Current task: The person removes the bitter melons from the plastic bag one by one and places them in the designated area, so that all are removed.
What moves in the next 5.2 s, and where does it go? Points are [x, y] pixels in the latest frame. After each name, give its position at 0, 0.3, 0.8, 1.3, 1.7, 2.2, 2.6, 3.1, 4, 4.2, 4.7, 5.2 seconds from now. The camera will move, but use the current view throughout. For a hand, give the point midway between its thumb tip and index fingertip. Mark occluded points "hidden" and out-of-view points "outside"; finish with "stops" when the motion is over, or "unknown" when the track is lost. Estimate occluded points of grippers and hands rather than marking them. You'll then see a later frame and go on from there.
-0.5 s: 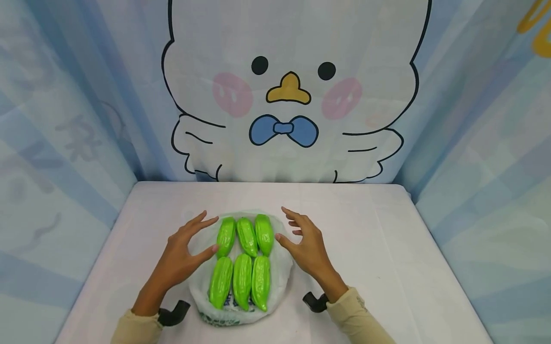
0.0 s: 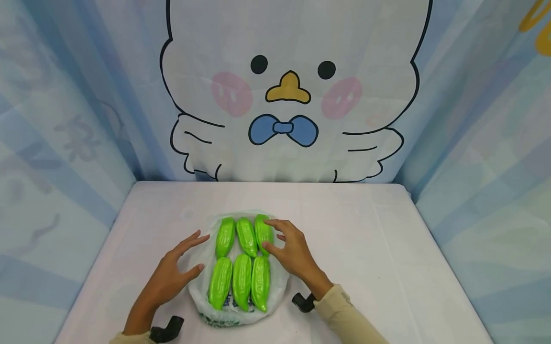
green bitter melon: [263, 234] [264, 235] [263, 235] [263, 234] [266, 233] [286, 225] [299, 223] [303, 230] stops
right hand: [265, 231] [261, 231] [260, 229] [260, 229] [265, 230] [286, 222] [300, 219] [303, 224] [299, 219] [290, 218] [262, 228] [247, 233]

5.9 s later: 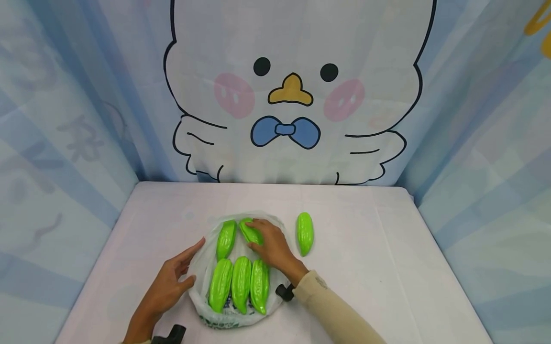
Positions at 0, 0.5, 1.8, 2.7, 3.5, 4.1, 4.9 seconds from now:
green bitter melon: [251, 234] [258, 234] [323, 221] [327, 231] stops
right hand: [249, 232] [256, 234] [322, 219] [327, 228] [313, 233] [289, 248] [264, 267]

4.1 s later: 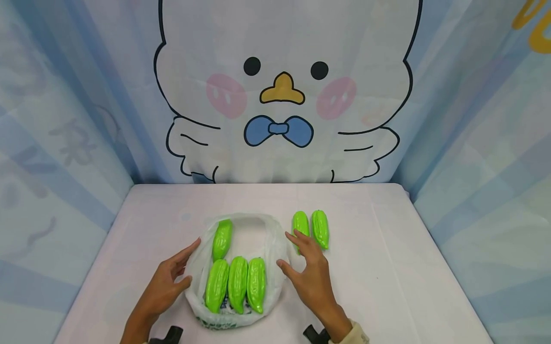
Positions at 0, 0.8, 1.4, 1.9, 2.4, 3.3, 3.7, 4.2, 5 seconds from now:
green bitter melon: [256, 284] [256, 284] [256, 283] [259, 281] [260, 278] [278, 258] [294, 247] [319, 234] [347, 227]
right hand: [283, 246] [259, 266] [251, 276] [253, 276] [256, 274] [276, 255] [293, 243] [318, 232] [347, 222]

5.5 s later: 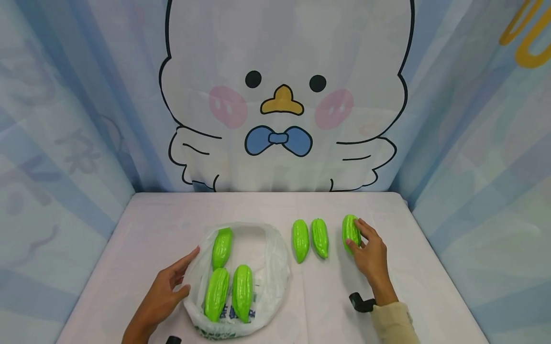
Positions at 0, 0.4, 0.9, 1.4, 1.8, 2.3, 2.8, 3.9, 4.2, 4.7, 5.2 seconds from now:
green bitter melon: [243, 292] [243, 292] [243, 292] [243, 292] [243, 292] [243, 292] [243, 292] [246, 285] [250, 283] [268, 276] [295, 275]
right hand: [352, 229] [352, 230] [349, 232] [350, 229] [342, 228] [306, 246] [265, 270] [243, 281] [248, 280] [268, 274] [295, 273]

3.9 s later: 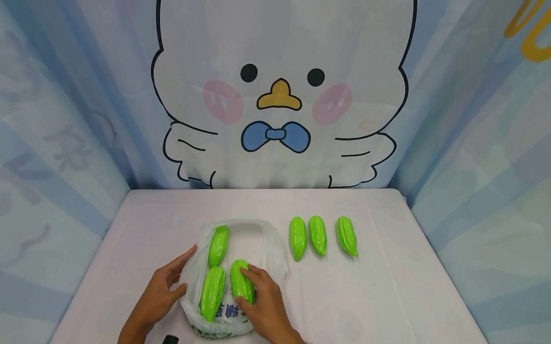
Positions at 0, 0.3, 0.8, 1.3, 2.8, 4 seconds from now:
green bitter melon: [242, 284] [246, 282] [265, 275] [291, 275] [303, 286] [304, 285]
right hand: [240, 280] [244, 278] [265, 273] [292, 272] [307, 283] [257, 273]

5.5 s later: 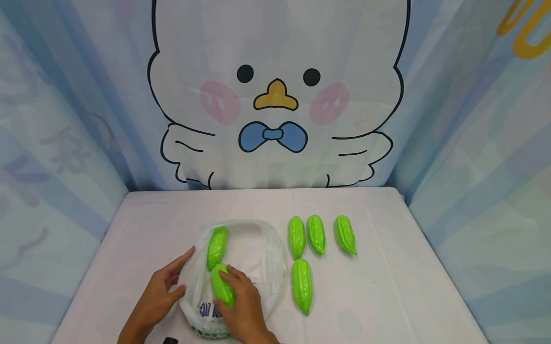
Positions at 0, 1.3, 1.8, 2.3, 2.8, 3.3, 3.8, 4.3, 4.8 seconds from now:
green bitter melon: [222, 287] [276, 275] [300, 275] [321, 274] [330, 279] [331, 279] [328, 279] [330, 273] [330, 273]
right hand: [219, 282] [272, 269] [298, 266] [320, 267] [328, 272] [328, 272] [327, 266] [301, 250] [260, 245]

